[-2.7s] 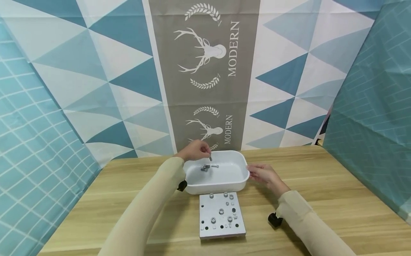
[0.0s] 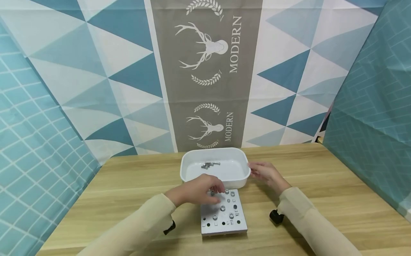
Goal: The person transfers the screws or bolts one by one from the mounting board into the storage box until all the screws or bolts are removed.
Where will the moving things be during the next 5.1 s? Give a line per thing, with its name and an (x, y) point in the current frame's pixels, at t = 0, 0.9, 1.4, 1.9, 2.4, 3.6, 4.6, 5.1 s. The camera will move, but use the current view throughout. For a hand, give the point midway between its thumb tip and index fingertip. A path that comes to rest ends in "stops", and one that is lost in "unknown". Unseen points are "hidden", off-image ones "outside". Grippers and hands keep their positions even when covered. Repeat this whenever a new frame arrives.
silver bolt: (223, 208) (223, 208) (223, 208) (223, 208) (224, 206) (222, 203) (221, 188) (217, 180)
left hand: (218, 198) (219, 212) (220, 212) (220, 212) (220, 209) (219, 204) (217, 186) (212, 178)

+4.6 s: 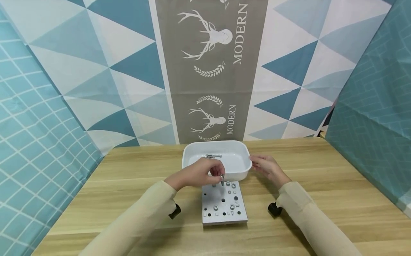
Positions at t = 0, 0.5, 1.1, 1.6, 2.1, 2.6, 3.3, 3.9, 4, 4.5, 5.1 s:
silver bolt: (222, 181) (219, 173) (216, 165) (215, 154) (214, 148) (214, 144) (216, 145) (217, 150) (218, 150) (215, 157) (215, 157)
left hand: (218, 179) (214, 171) (212, 162) (211, 151) (209, 144) (209, 140) (211, 142) (211, 146) (212, 147) (211, 148) (209, 156)

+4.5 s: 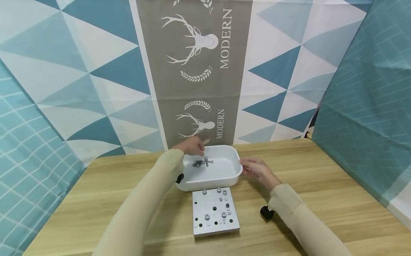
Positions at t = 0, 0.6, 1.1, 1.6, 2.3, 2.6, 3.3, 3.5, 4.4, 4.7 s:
black bolt: (227, 206) (227, 206) (227, 206) (227, 206) (227, 206) (227, 206) (228, 205) (228, 205) (227, 201) (224, 196)
left hand: (200, 154) (199, 162) (203, 171) (211, 185) (222, 204) (224, 207) (225, 209) (225, 209) (223, 200) (219, 195)

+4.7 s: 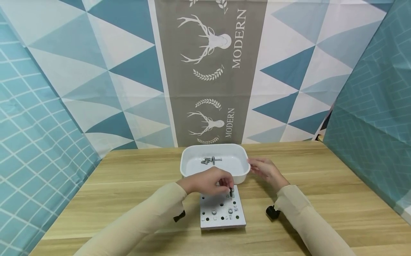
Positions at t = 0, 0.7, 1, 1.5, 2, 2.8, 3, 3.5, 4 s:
black bolt: (231, 193) (225, 184) (221, 181) (215, 173) (212, 164) (215, 154) (215, 153) (214, 153) (218, 165)
left hand: (227, 191) (220, 183) (218, 180) (210, 171) (207, 162) (211, 151) (211, 150) (210, 150) (209, 153)

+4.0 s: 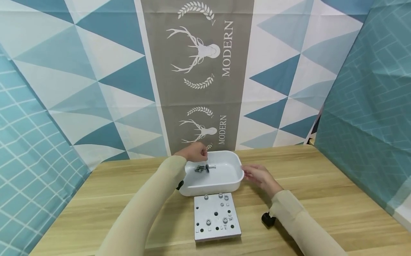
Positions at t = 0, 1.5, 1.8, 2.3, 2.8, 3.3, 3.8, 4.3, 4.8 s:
small silver bolt: (222, 204) (222, 204) (222, 204) (222, 204) (222, 205) (223, 206) (222, 205) (222, 200) (216, 196)
left hand: (202, 160) (217, 194) (218, 203) (219, 208) (220, 208) (220, 209) (220, 207) (217, 201) (211, 197)

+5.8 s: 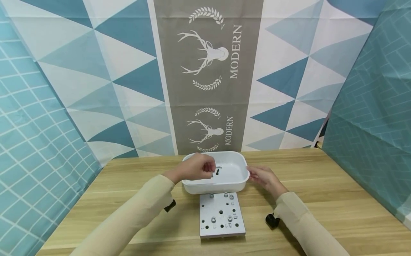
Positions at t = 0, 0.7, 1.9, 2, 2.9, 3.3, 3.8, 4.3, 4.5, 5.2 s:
small silver bolt: (212, 176) (209, 160) (212, 156) (212, 159) (221, 175) stops
left hand: (208, 174) (203, 159) (207, 155) (208, 158) (208, 162) (211, 169) (224, 184) (228, 201) stops

